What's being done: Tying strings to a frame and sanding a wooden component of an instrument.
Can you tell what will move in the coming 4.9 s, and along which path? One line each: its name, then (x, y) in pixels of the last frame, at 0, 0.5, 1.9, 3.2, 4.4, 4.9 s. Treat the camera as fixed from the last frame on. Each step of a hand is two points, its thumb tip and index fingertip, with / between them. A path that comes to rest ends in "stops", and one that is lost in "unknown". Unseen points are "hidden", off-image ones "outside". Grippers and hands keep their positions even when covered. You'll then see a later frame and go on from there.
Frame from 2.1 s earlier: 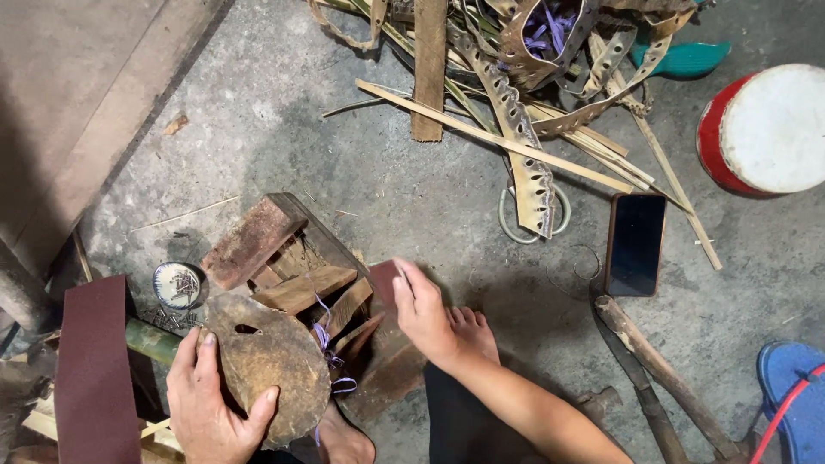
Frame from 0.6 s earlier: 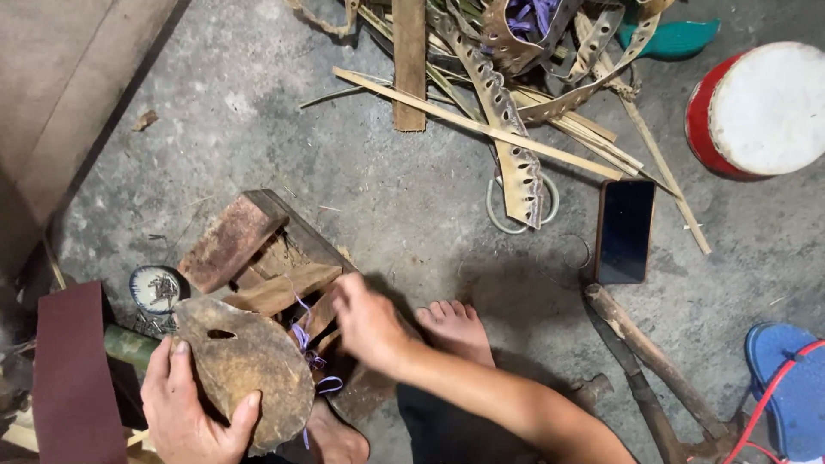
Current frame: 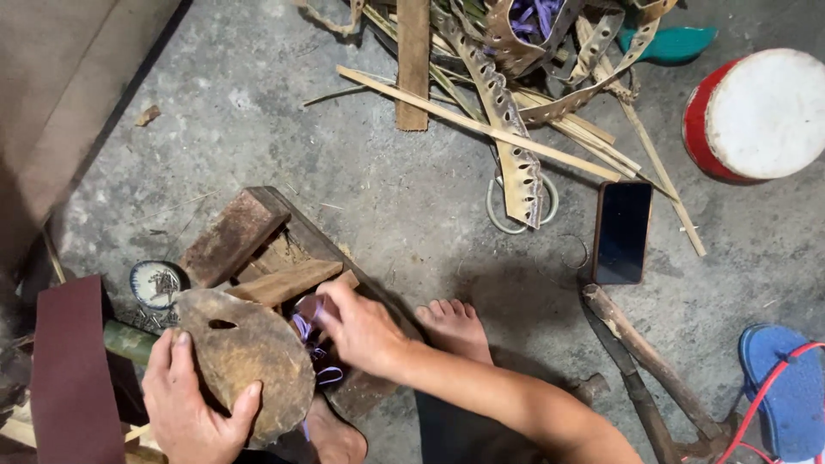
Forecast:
round hide drumhead: (247, 363) (246, 365) (268, 350) (278, 344) (272, 354) (166, 322)
wooden stave drum frame tied with purple string: (297, 312) (294, 315) (303, 316) (306, 309) (312, 319) (267, 346)
small piece of sandpaper: (313, 309) (315, 311) (335, 296) (345, 288) (374, 298) (366, 298)
left hand: (257, 385)/(180, 336) (260, 383)/(181, 336) (269, 381)/(190, 333) (274, 377)/(194, 332) (263, 377)/(184, 322) (196, 432)/(203, 372)
right hand: (331, 312)/(321, 300) (335, 310)/(328, 292) (346, 297)/(341, 291) (346, 288)/(357, 278) (376, 303)/(369, 291) (370, 299)/(360, 299)

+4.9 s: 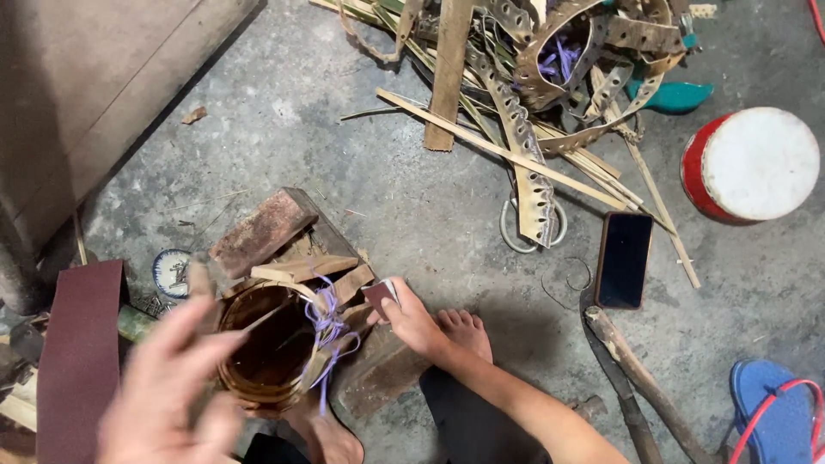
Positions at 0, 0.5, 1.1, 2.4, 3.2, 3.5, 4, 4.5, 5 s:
round hide drumhead: (200, 294) (102, 362) (275, 391) stops
wooden stave drum frame tied with purple string: (290, 329) (290, 329) (283, 304) (297, 300) (242, 315) (242, 315) (242, 315) (243, 308) (244, 308)
small piece of sandpaper: (379, 296) (385, 290) (376, 244) hidden (317, 369) (342, 331) (315, 356) (316, 348) (349, 293)
left hand: (231, 389)/(245, 333) (235, 336)/(192, 300) (260, 336)/(266, 312) (256, 338)/(267, 325) (274, 382)/(278, 372) (269, 390)/(281, 382) (300, 374)/(311, 371) (224, 351)/(253, 330) (209, 345)/(237, 330)
right hand: (383, 298)/(373, 298) (382, 292)/(372, 291) (381, 248)/(371, 237) (257, 317)/(271, 328) (307, 368)/(289, 351) (334, 336)/(302, 317) (283, 384)/(265, 373) (290, 353)/(288, 344) (303, 343)/(320, 310)

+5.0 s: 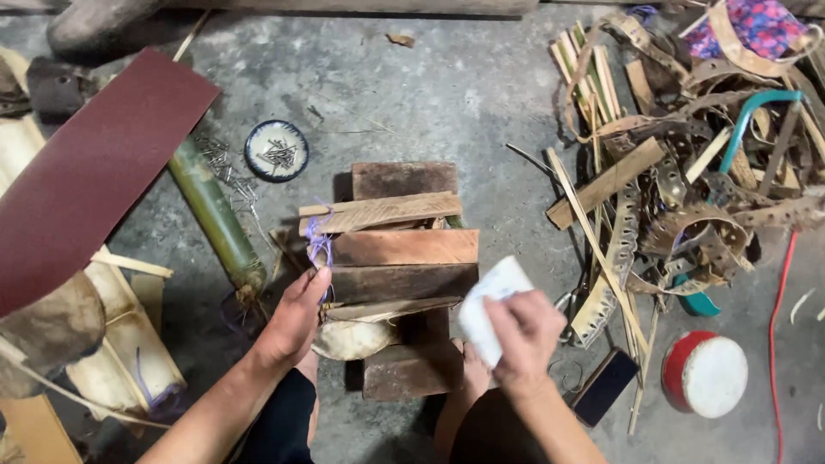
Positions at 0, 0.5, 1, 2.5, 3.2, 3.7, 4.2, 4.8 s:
wooden stave drum frame tied with purple string: (389, 258) (390, 259) (392, 261) (392, 268) (399, 269) (407, 249) (403, 254) (400, 251)
small piece of sandpaper: (490, 307) (401, 299) (381, 309) (384, 285) (505, 264) (546, 241) (512, 204) (394, 268)
left hand: (330, 269)/(329, 264) (367, 302)/(344, 278) (351, 306)/(341, 272) (335, 314)/(345, 280) (356, 261)/(371, 258) (354, 262)/(395, 242) (357, 283)/(395, 262) (353, 285)/(388, 270)
right hand: (466, 332)/(482, 310) (454, 308)/(448, 288) (374, 282)/(373, 280) (387, 285)/(373, 268) (514, 295)/(507, 273) (569, 262)/(552, 247) (524, 253)/(507, 223) (421, 291)/(406, 269)

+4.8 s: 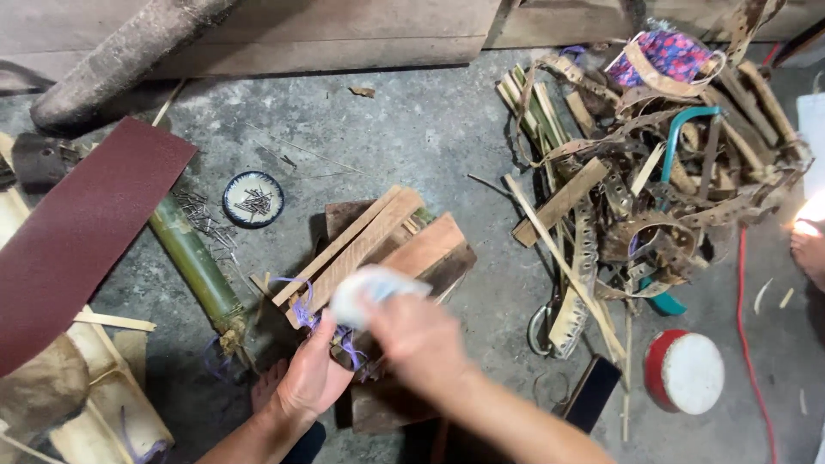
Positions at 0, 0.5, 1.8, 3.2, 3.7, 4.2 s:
wooden stave drum frame tied with purple string: (374, 275) (375, 274) (355, 284) (370, 319) hidden hidden
small piece of sandpaper: (370, 291) (495, 198) hidden (433, 261) (428, 257) (363, 295)
left hand: (331, 311)/(365, 293) (339, 305)/(353, 299) (291, 347)/(285, 349) (352, 324)/(368, 311) unknown
right hand: (395, 310)/(379, 290) (498, 237)/(490, 207) (442, 351)/(432, 341) (433, 282)/(430, 285) (425, 289)/(429, 267) (370, 310)/(371, 312)

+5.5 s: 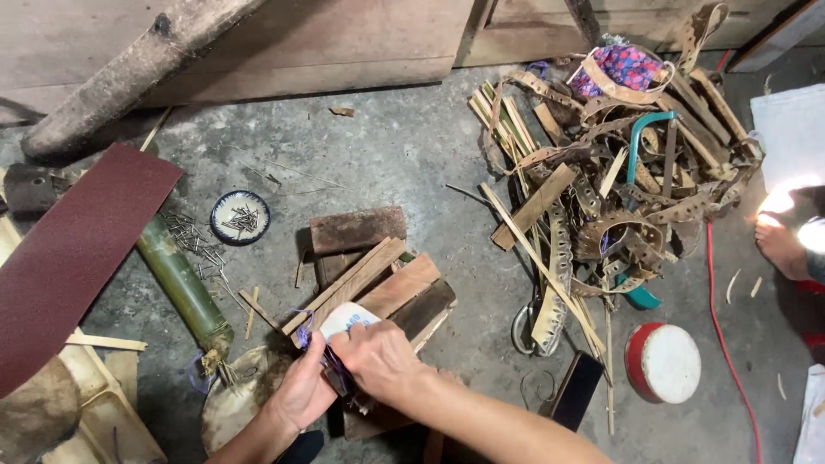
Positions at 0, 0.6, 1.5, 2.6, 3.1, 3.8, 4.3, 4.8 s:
wooden stave drum frame tied with purple string: (374, 307) (366, 325) (363, 322) (362, 316) (364, 317) (363, 305) (358, 318) (357, 314)
small piece of sandpaper: (348, 320) (375, 278) (404, 240) (430, 272) (453, 269) (348, 347) (445, 257) (401, 281)
left hand: (315, 332)/(356, 323) (311, 333)/(352, 329) (306, 325)/(357, 321) (400, 343)/(404, 285) (284, 350)/(297, 365) (319, 357)/(341, 352) (317, 360)/(340, 358) (317, 357)/(326, 354)
right hand: (365, 345)/(353, 344) (389, 310)/(381, 302) (393, 271)/(391, 269) (429, 292)/(432, 292) (456, 285)/(457, 294) (370, 368)/(362, 365) (449, 294)/(438, 292) (410, 314)/(396, 306)

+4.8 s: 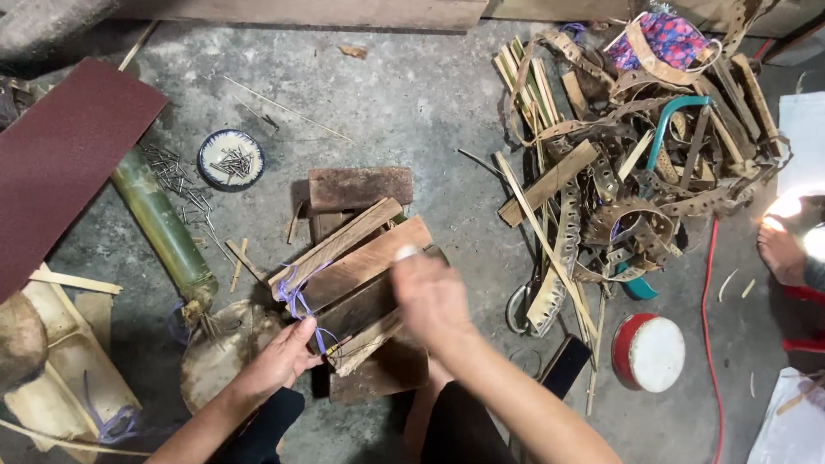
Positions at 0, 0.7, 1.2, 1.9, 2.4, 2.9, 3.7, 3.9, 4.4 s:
small piece of sandpaper: (407, 254) (366, 348) (379, 352) (366, 326) (366, 317) (332, 326) (307, 335) (291, 409) (370, 293)
left hand: (310, 323)/(318, 319) (307, 332)/(328, 343) (366, 346)/(362, 340) (362, 348)/(373, 314) (348, 343)/(353, 337) (322, 344)/(336, 342) (311, 332)/(325, 338) (310, 335)/(328, 340) (315, 333)/(336, 335)
right hand: (414, 289)/(400, 280) (364, 337)/(365, 342) (394, 344)/(382, 342) (372, 346)/(365, 330) (379, 320)/(363, 304) (368, 332)/(348, 311) (338, 340)/(329, 324) (318, 407)/(297, 391) (390, 302)/(393, 288)

